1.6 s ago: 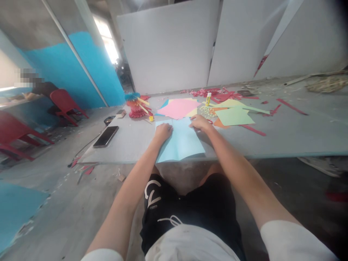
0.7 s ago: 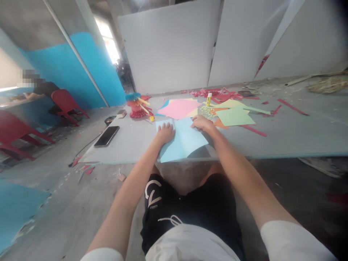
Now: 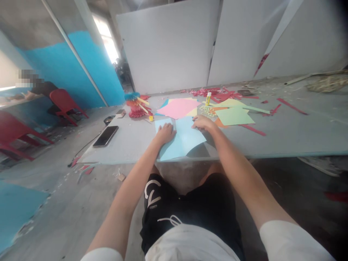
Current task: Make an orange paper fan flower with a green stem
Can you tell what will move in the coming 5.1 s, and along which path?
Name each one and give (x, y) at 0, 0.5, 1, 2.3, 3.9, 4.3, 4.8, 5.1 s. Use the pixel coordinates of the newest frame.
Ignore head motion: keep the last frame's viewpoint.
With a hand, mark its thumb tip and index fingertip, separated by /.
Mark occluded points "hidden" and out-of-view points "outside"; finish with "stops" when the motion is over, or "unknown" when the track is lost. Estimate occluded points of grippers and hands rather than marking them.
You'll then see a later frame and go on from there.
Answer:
light blue paper strip: (189, 136) (188, 133) (188, 132) (190, 132) (179, 120) (180, 117) (182, 122) (185, 132)
left hand: (176, 131)/(175, 129) (176, 135)/(172, 128) (176, 136)/(173, 128) (180, 148)/(176, 130) unknown
right hand: (192, 128)/(192, 122) (193, 128)/(191, 123) (192, 128)/(192, 120) (196, 132)/(194, 120) (194, 112)/(192, 107) (191, 113)/(189, 101) (189, 111)/(189, 115) (188, 119)/(191, 118)

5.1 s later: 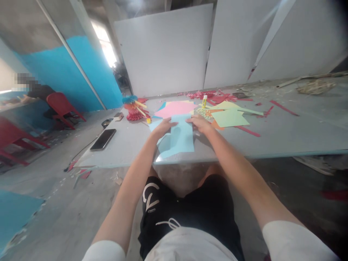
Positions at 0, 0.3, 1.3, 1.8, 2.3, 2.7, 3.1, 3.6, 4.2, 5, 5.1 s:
light blue paper strip: (182, 134) (180, 131) (180, 130) (178, 136) (181, 145) (182, 148) (184, 151) (181, 148) (179, 148) (181, 146) (182, 145)
left hand: (178, 126)/(177, 121) (176, 126)/(175, 118) (170, 122)/(170, 119) (174, 120)/(171, 120) (175, 120)/(173, 118) (175, 119)/(174, 121) (176, 120)/(175, 120) (174, 120)/(174, 116) (175, 122)/(174, 113) (176, 120)/(174, 115) (177, 120)/(174, 116)
right hand: (185, 121)/(188, 120) (184, 121)/(185, 121) (189, 117)/(188, 118) (185, 117)/(188, 120) (182, 118)/(184, 121) (180, 120)/(183, 121) (180, 120)/(182, 121) (181, 120)/(180, 109) (180, 121)/(178, 115) stops

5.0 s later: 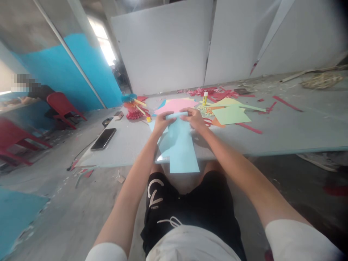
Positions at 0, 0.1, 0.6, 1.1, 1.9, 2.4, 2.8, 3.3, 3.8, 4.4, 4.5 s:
light blue paper strip: (182, 144) (183, 144) (180, 134) (180, 120) (178, 126) stops
left hand: (176, 119)/(174, 113) (177, 118)/(174, 115) (169, 115)/(168, 113) (180, 119)/(176, 108) (175, 117)/(174, 118) (176, 118)/(175, 116) (174, 117)/(174, 114) (176, 118)/(176, 114) (176, 116)/(174, 113) stops

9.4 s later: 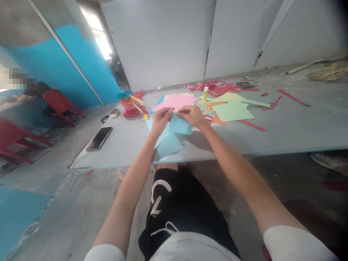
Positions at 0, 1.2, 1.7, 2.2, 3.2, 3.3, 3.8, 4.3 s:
left hand: (173, 110)/(175, 110) (174, 113)/(174, 110) (174, 114)/(173, 116) (171, 113)/(169, 116) (164, 110)/(163, 114) (165, 110)/(164, 114) (172, 114)/(172, 111) (169, 113)/(171, 109)
right hand: (176, 113)/(177, 115) (176, 115)/(176, 116) (177, 116)/(176, 118) (179, 114)/(180, 117) (187, 103)/(183, 104) (182, 105)/(181, 104) (176, 113)/(175, 115) (178, 113)/(179, 116)

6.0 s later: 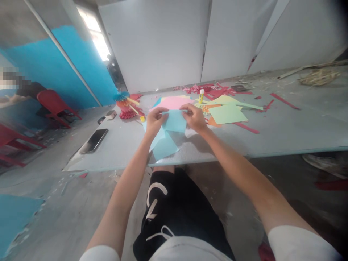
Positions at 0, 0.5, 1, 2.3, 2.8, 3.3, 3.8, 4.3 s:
left hand: (167, 116)/(168, 112) (167, 115)/(168, 111) (170, 116)/(170, 115) (170, 116)/(169, 111) (172, 117)/(172, 117) stops
right hand: (182, 113)/(179, 110) (182, 114)/(179, 111) (177, 115)/(176, 118) (178, 115)/(178, 111) stops

